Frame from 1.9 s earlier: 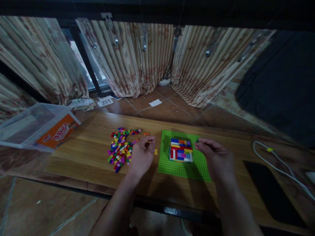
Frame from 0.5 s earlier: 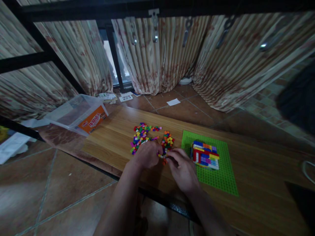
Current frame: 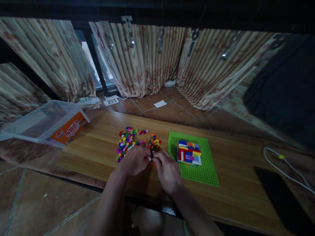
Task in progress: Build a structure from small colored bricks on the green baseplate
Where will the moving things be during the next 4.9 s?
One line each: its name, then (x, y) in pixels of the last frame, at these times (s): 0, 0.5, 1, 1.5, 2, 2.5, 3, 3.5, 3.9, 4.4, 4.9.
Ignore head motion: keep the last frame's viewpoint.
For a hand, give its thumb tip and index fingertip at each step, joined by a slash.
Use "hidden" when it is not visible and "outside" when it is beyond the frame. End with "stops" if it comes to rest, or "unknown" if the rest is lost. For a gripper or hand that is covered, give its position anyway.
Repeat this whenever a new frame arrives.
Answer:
small white brick: (152, 159) (204, 147) (195, 147) (197, 148) (196, 148) (196, 149) (195, 147) (194, 148) (194, 149) hidden hidden
small white brick: hidden (154, 152) (161, 151) (161, 151) (160, 150) (160, 151) (160, 151) (162, 151) (163, 151) (172, 150) (181, 151)
left hand: (146, 159)/(149, 161) (153, 152)/(155, 154) (160, 151)/(161, 153) (160, 151)/(161, 153) (159, 152)/(161, 153) (160, 152)/(161, 153) (160, 152)/(161, 153) (159, 152)/(162, 153) (160, 152)/(162, 153) (169, 153)/(173, 154) (183, 154)/(181, 154)
right hand: (155, 158)/(151, 160) (205, 147)/(201, 146) (198, 147)/(193, 143) (199, 147)/(193, 143) (197, 147)/(191, 145) (199, 147)/(190, 144) (198, 146)/(192, 144) (197, 146)/(194, 142) (194, 147)/(194, 143) (203, 142)/(203, 142) (183, 152)/(180, 152)

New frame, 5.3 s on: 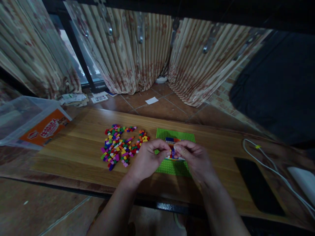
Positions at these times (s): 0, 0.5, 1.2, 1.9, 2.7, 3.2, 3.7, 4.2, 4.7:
small white brick: (175, 146) (185, 144) (184, 144) (185, 141) (183, 143) hidden hidden hidden hidden
left hand: (170, 151)/(170, 153) (158, 152)/(162, 155) (156, 151)/(159, 153) (156, 149)/(159, 152) (153, 151)/(156, 154) (142, 155)/(149, 156) (138, 151)/(145, 151) (118, 137)/(123, 135) (116, 139)/(120, 138)
right hand: (177, 145)/(176, 147) (186, 143)/(184, 143) (184, 143)/(182, 143) (185, 141)/(182, 144) (183, 142)/(184, 143) (192, 135)/(192, 137) (193, 135)/(194, 136) (145, 160)/(141, 162) (138, 155)/(137, 152)

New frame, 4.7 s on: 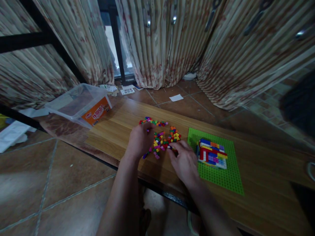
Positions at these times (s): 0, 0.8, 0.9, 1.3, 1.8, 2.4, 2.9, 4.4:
small white brick: (169, 147) (169, 148) (171, 146) (193, 144) (206, 146) (211, 150) (208, 151) hidden
left hand: (154, 129)/(156, 130) (158, 131)/(159, 130) (162, 132)/(162, 132) (194, 143)/(193, 148) (211, 146)/(208, 147) (203, 154)/(210, 154) (207, 157)/(214, 155) (167, 145)/(171, 148)
right hand: (170, 149)/(168, 146) (171, 148)/(169, 150) (174, 146)/(172, 148) (194, 146)/(191, 147) (209, 147)/(205, 146) (214, 151)/(211, 151) (212, 151)/(211, 150) (225, 146)/(221, 146)

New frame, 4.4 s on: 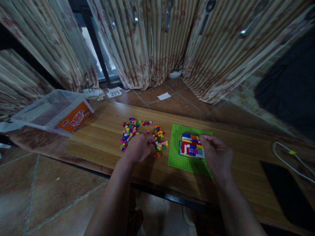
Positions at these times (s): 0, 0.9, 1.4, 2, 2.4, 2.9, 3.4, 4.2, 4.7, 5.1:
small white brick: hidden hidden hidden (157, 143) (168, 138) (185, 142) (189, 143) (188, 144) hidden hidden
left hand: (150, 144)/(155, 146) (164, 142)/(165, 142) (147, 144)/(152, 144) (155, 143)/(157, 145) (168, 139)/(170, 140) (184, 146)/(186, 144) (179, 145)/(185, 144) (182, 149)/(188, 146) (182, 149)/(188, 147) (180, 148)/(186, 146)
right hand: (202, 138)/(199, 138) (190, 141)/(187, 139) (182, 146)/(178, 146) (182, 147)/(178, 146) (186, 145)/(183, 143) (188, 144)/(184, 143) (194, 143)/(191, 143) (190, 142)/(190, 139) (187, 143)/(188, 140) (194, 141)/(193, 139)

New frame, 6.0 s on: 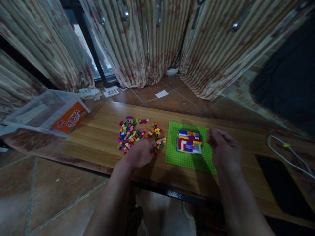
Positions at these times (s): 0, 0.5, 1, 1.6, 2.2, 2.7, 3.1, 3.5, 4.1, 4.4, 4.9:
left hand: (150, 153)/(155, 152) (150, 147)/(155, 147) (162, 130)/(163, 130) (158, 129)/(160, 130) (155, 139)/(162, 135) (161, 141)/(167, 134) (159, 143)/(167, 138) (153, 141)/(161, 135) (165, 138)/(166, 141) (166, 138)/(166, 142) (179, 134)/(179, 139)
right hand: (213, 130)/(214, 131) (208, 131)/(209, 132) (215, 130)/(215, 132) (222, 129)/(221, 131) (205, 132)/(203, 133) (204, 133)/(201, 133) (203, 134)/(199, 134) (201, 134)/(198, 134) (211, 132)/(207, 133) (213, 132)/(209, 134) (202, 136)/(198, 133)

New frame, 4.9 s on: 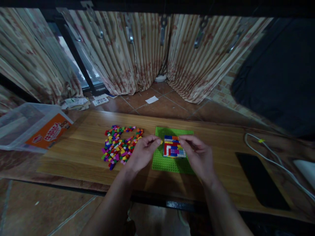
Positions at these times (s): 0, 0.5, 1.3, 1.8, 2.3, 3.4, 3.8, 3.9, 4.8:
small yellow brick: (161, 142) (169, 147) (184, 142) (184, 142) (182, 143) hidden hidden hidden hidden
left hand: (161, 141)/(162, 145) (169, 144)/(169, 151) (167, 146)/(167, 142) (167, 147)/(168, 142) (166, 148)/(169, 143) (133, 154)/(136, 154) (136, 154)/(141, 154) (139, 152)/(145, 152) (161, 147)/(164, 148)
right hand: (182, 141)/(178, 139) (171, 148)/(166, 145) (185, 142)/(182, 141) (185, 141)/(182, 142) (182, 142)/(183, 141) (172, 151)/(172, 141) (169, 153)/(169, 143) (169, 153)/(169, 143) (184, 142)/(181, 139)

